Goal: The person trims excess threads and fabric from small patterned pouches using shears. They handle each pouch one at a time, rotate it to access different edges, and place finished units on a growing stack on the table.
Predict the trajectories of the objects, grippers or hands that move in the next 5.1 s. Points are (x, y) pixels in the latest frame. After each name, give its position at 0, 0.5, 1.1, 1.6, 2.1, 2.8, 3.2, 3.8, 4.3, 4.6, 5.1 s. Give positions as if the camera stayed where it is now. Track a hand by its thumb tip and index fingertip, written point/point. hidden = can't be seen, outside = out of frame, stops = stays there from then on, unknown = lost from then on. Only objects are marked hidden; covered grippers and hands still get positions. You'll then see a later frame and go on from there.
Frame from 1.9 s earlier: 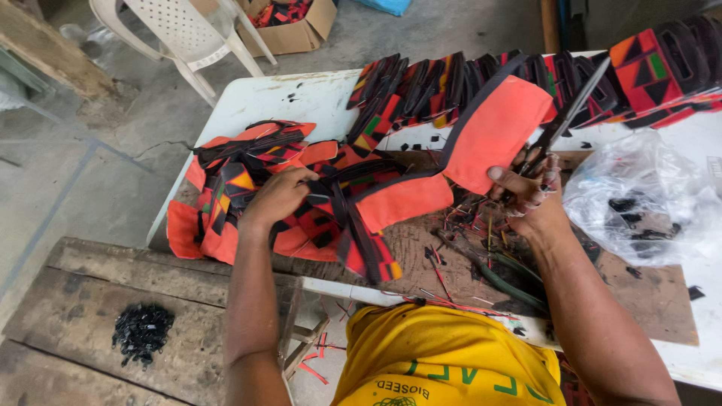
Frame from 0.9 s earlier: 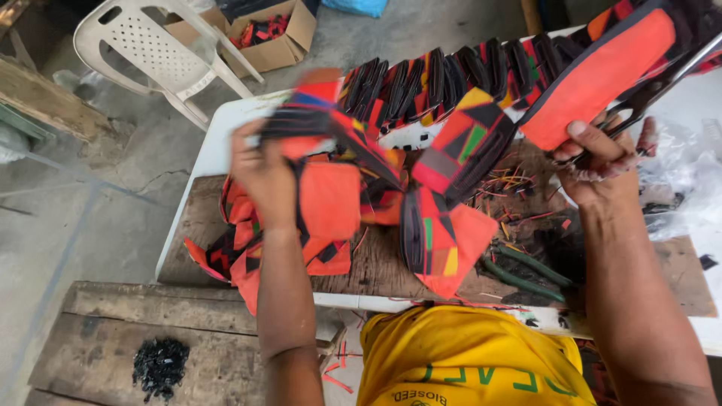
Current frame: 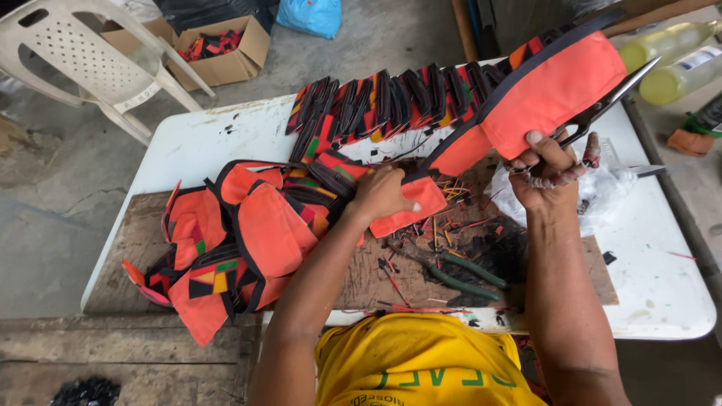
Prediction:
large metal shears with wrapped handles: (587, 120) (564, 133) (436, 177) (460, 246) (480, 170) (507, 228) (484, 235) (481, 215) (542, 190) (542, 165) (565, 147)
patterned zipper pouch with orange lining: (530, 107) (416, 206) (416, 206) (393, 150) (413, 150) (417, 155) (417, 155) (416, 154) (398, 145) (398, 145) (436, 166)
chain of linked orange patterned pouches: (259, 237) (267, 225) (251, 230) (256, 249) (256, 243) (257, 253) (250, 253) (249, 255) (245, 253) (226, 252) (251, 234)
left hand: (415, 208)/(399, 179) (356, 142)/(343, 134) (345, 166)/(345, 121) (442, 171)/(438, 142) (448, 195)/(447, 150) (468, 188)/(452, 162) (472, 186)/(464, 167) (474, 189)/(466, 168) (423, 164)/(421, 154) (293, 136)/(290, 125) (256, 179)/(238, 171)
right hand: (535, 135)/(542, 125) (565, 155)/(528, 170) (414, 201)/(422, 185) (456, 272)/(443, 284) (449, 183)/(472, 169) (504, 246)/(488, 263) (487, 245)/(477, 273) (473, 224)/(468, 246) (499, 205)/(504, 219) (494, 183)/(511, 182) (518, 162)/(529, 163)

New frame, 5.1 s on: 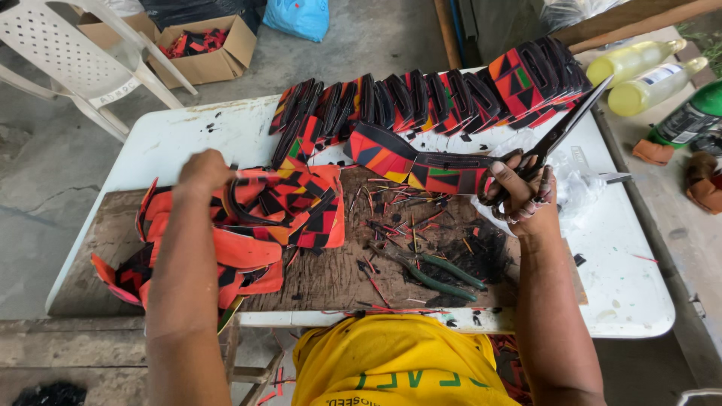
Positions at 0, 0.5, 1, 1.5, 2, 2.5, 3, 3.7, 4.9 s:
large metal shears with wrapped handles: (539, 153) (524, 172) (523, 160) (465, 172) (508, 158) (485, 161) (476, 181) (467, 175) (479, 222)
patterned zipper pouch with orange lining: (420, 167) (405, 170) (388, 97) (418, 70) (447, 193) (436, 208) (408, 218) (416, 213) (373, 149)
chain of linked orange patterned pouches: (231, 231) (206, 249) stops
left hand: (237, 176)/(219, 167) (443, 195)/(443, 132) (371, 107)/(362, 99) (399, 88)/(399, 74) (410, 235)/(420, 234) (427, 257)/(428, 214) (400, 198)/(395, 170) (412, 201)/(402, 168) (344, 148)/(346, 128)
right hand: (496, 166)/(506, 167) (479, 182)/(497, 179) (527, 162)/(495, 177) (477, 170)/(447, 188) (471, 187)/(471, 174) (457, 208)/(454, 189) (479, 201)/(496, 179) (430, 195)/(446, 178) (491, 233)/(505, 212)

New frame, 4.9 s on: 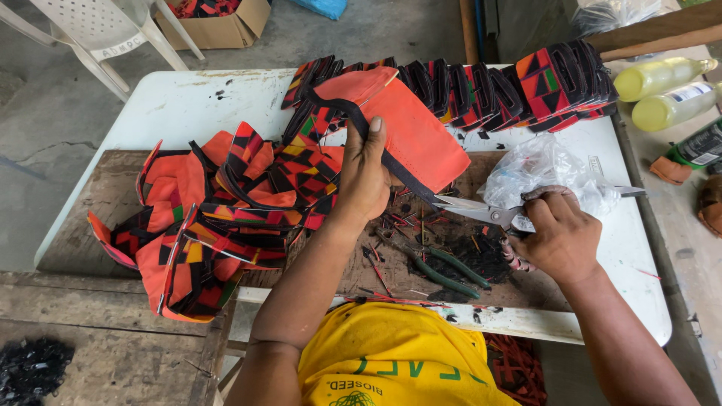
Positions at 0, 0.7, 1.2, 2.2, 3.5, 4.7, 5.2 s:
large metal shears with wrapped handles: (501, 217) (506, 207) (504, 208) (537, 143) (483, 160) (467, 165) (465, 170)
patterned zipper pouch with orange lining: (400, 130) (414, 134) (413, 136) (447, 208) (435, 145) (428, 143) (429, 146)
left hand: (374, 126)/(375, 104) (391, 118)/(391, 91) (390, 117)/(385, 93) (429, 245)/(424, 195) (427, 175)/(421, 129) (416, 179)/(407, 129) (414, 182)/(402, 131)
right hand: (511, 229)/(530, 209) (516, 208)/(538, 197) (516, 209)/(534, 195) (491, 158)/(496, 149) (450, 177)/(452, 165) (434, 186)/(442, 176) (431, 189)/(436, 172)

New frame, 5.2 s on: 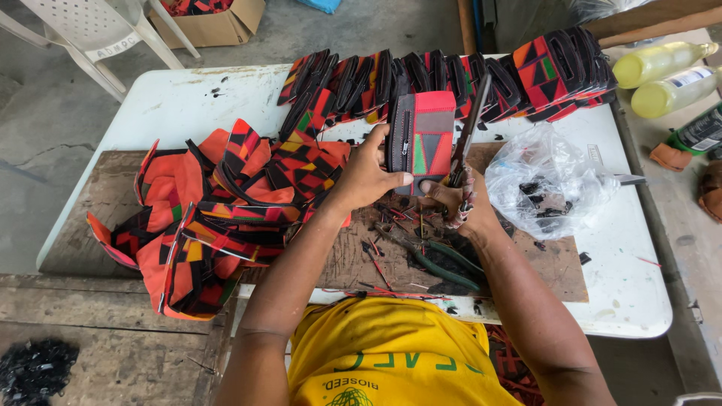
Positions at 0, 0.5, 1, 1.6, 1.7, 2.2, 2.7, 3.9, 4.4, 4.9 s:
large metal shears with wrapped handles: (459, 164) (466, 156) (472, 167) (477, 151) (480, 149) (474, 154) (478, 155) (466, 162) (463, 181) (458, 192)
patterned zipper pouch with orange lining: (422, 141) (421, 140) (424, 150) (428, 141) (427, 141) (425, 143) (428, 143) (416, 150) (380, 191) (388, 204)
left hand: (409, 177)/(395, 126) (408, 180)/(397, 125) (403, 150)/(397, 148) (410, 162)/(405, 135) (412, 167)/(410, 145) (410, 167)/(409, 146) (409, 159)/(409, 145) (396, 124)/(402, 122) (403, 156)/(415, 136) (420, 180)/(438, 150)
right hand: (425, 183)/(430, 166) (423, 186)/(425, 171) (424, 193)/(438, 167) (428, 185)/(435, 170) (432, 185)/(437, 166) (431, 186)/(437, 168) (426, 186)/(431, 166) (418, 194)/(427, 182) (445, 206)/(445, 194) (444, 219)/(457, 213)

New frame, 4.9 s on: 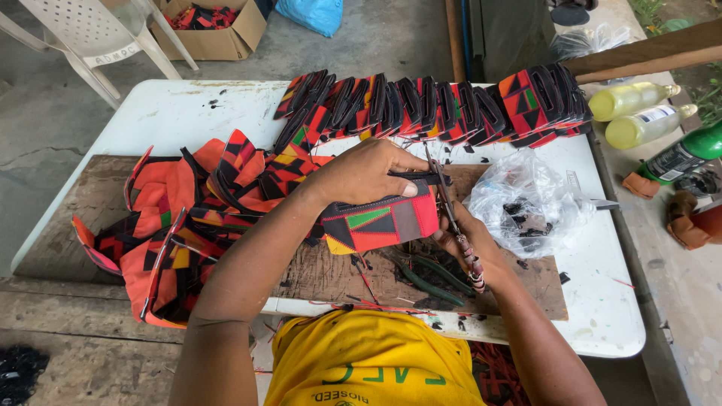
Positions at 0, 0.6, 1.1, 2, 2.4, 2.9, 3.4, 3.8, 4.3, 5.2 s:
large metal shears with wrapped handles: (448, 209) (477, 218) (475, 207) (508, 216) (501, 228) (496, 231) (495, 237) (504, 232) (501, 237) (494, 239)
patterned zipper pouch with orange lining: (381, 217) (382, 220) (385, 226) (398, 192) (395, 197) (396, 201) (396, 202) (396, 201) (396, 202) (400, 207)
left hand: (413, 194)/(431, 167) (411, 192)/(429, 154) (416, 196)/(423, 150) (395, 211)/(390, 209) (398, 228)/(392, 225) (399, 233)/(398, 235) stops
right hand: (434, 233)/(447, 229) (458, 227)/(466, 221) (498, 226)/(511, 210) (517, 233)/(529, 213) (525, 245)/(524, 219) (528, 239)/(524, 220) (526, 246)/(522, 225) (537, 240)/(535, 223) (538, 243)/(535, 225) (527, 248)/(529, 227)

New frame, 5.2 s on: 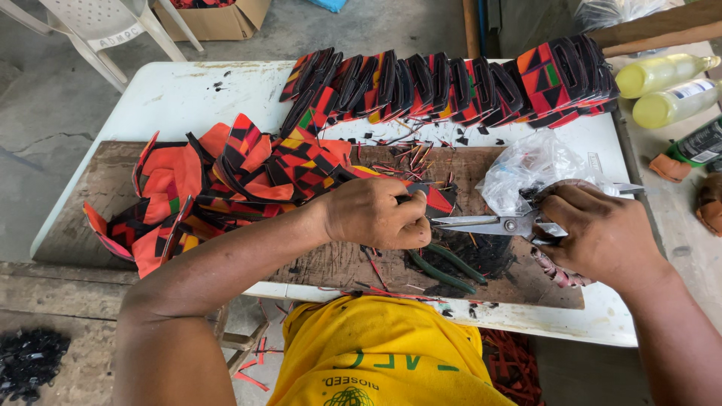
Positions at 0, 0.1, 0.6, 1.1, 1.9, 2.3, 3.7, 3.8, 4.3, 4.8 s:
large metal shears with wrapped handles: (513, 226) (513, 226) (517, 223) (509, 226) (460, 226) stops
patterned zipper pouch with orange lining: (413, 192) (413, 192) (410, 191) (411, 191) (390, 252) (385, 261) (402, 266) (401, 264) (399, 253) (398, 246)
small black zipper slider: hidden hidden hidden hidden hidden hidden hidden (564, 200) (444, 194) (429, 200)
left hand: (412, 221)/(410, 223) (412, 221)/(411, 223) (409, 220)/(408, 222) (413, 222)/(412, 223) (424, 221)/(411, 197) (416, 226)/(401, 204) (428, 230)/(429, 223) (426, 226)/(428, 219) (424, 211)/(424, 203) (422, 204)/(423, 198)
right hand: (548, 234)/(551, 213) (547, 234)/(548, 214) (551, 234)/(551, 212) (540, 239)/(542, 219) (548, 210)/(558, 199) (552, 211)/(559, 204) (560, 215)/(563, 209) (570, 206)/(572, 200) (454, 195)/(453, 186) (433, 207)/(435, 196)

